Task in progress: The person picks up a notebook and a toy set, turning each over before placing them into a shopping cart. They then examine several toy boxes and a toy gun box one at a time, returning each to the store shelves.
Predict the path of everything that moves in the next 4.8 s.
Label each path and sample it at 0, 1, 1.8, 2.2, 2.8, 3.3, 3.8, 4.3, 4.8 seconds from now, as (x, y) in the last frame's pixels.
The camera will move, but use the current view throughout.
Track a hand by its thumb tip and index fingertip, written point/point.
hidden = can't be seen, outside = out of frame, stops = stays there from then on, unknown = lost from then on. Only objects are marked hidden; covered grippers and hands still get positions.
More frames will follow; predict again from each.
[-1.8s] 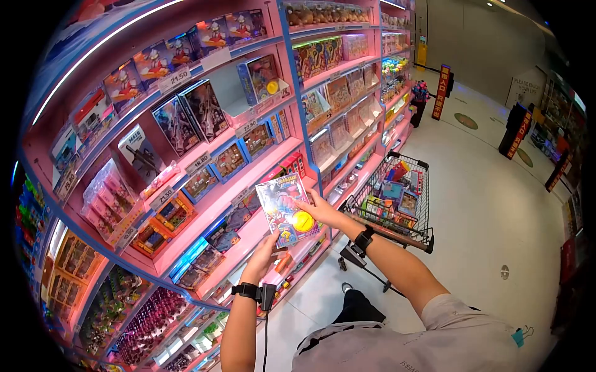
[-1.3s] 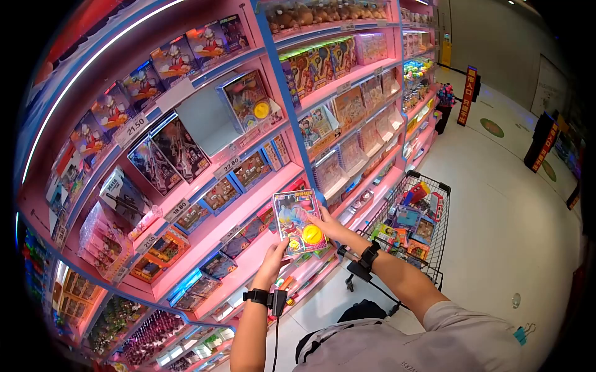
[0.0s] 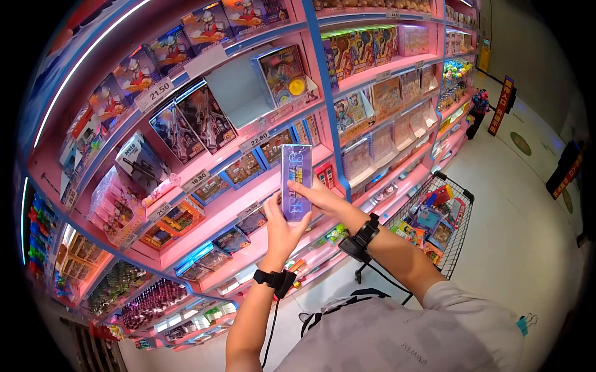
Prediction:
purple toy box with yellow disc: (297, 182) (286, 182) (316, 174) (320, 174) (310, 155) (306, 174) (316, 174) (306, 95) (260, 77)
left hand: (309, 214)/(280, 192) (281, 205)/(261, 182) (247, 162)/(252, 144) (235, 164)/(243, 146) (269, 187)/(264, 167) (277, 171)/(281, 174) (294, 197)/(303, 154) (276, 136)/(313, 98) (233, 122)/(255, 69)
right hand: (291, 182)/(291, 170) (308, 169)/(298, 172) (332, 164)/(336, 152) (337, 166)/(344, 151) (317, 179)/(323, 146) (307, 201)/(295, 185) (329, 183)/(327, 140) (335, 125)/(328, 88) (307, 98)/(306, 48)

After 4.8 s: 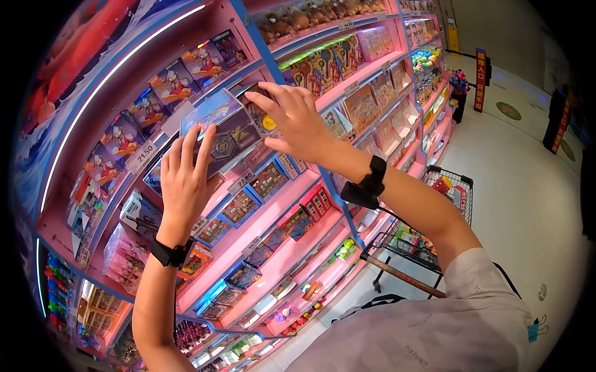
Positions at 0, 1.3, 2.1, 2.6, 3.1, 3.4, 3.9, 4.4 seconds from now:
purple toy box with yellow disc: (222, 130) (220, 137) (236, 145) (222, 143) (224, 141) (223, 140) (228, 127) (229, 137)
left hand: (210, 174)/(213, 126) (214, 162)/(204, 123) (233, 169)/(223, 145) (211, 161)/(200, 137) (199, 155)/(192, 125) (205, 156)/(199, 122) (218, 146)/(209, 116) (217, 138)/(217, 115)
right hand: (268, 138)/(251, 97) (323, 135)/(319, 108) (238, 111)/(230, 102) (239, 108)/(228, 100) (237, 108)/(228, 97) (223, 116)/(228, 92) (224, 98)/(228, 98) (232, 105)/(231, 100)

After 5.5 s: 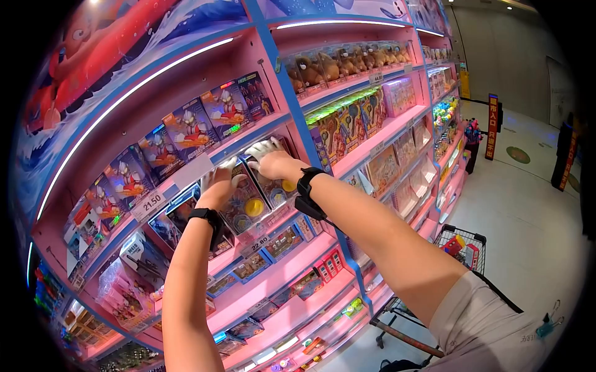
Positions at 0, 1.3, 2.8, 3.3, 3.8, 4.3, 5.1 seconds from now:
dark toy gun box: (184, 214) (184, 214) (190, 243) (204, 334) (214, 328) (240, 324) (225, 341)
left hand: (246, 177)/(234, 159) (253, 185)/(241, 160) (189, 239)/(163, 217) (205, 344)/(171, 333) (205, 335)/(189, 320) (223, 331)/(208, 309) (212, 343)/(192, 319)
right hand: (249, 164)/(247, 152) (254, 167)/(250, 151) (262, 187)/(243, 159) (238, 317)/(205, 300) (240, 336)/(238, 316) (263, 331)/(265, 325) (252, 337)/(248, 340)

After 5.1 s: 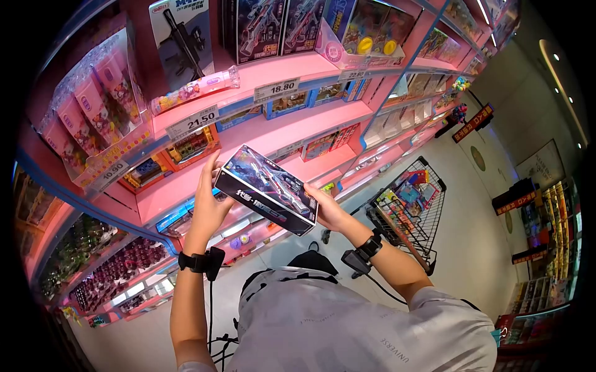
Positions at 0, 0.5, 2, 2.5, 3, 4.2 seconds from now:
dark toy gun box: (267, 190) (265, 183) (309, 160) (306, 144) (302, 172) (320, 23)
left hand: (238, 194)/(218, 151) (244, 178)/(231, 165) (290, 132)/(261, 97) (305, 180)/(281, 145) (308, 198)/(299, 177) (294, 143)/(296, 124)
right hand: (306, 184)/(288, 191) (320, 179)/(298, 192) (335, 190)/(325, 176) (326, 185)/(333, 162) (315, 197)/(337, 132) (304, 23)/outside

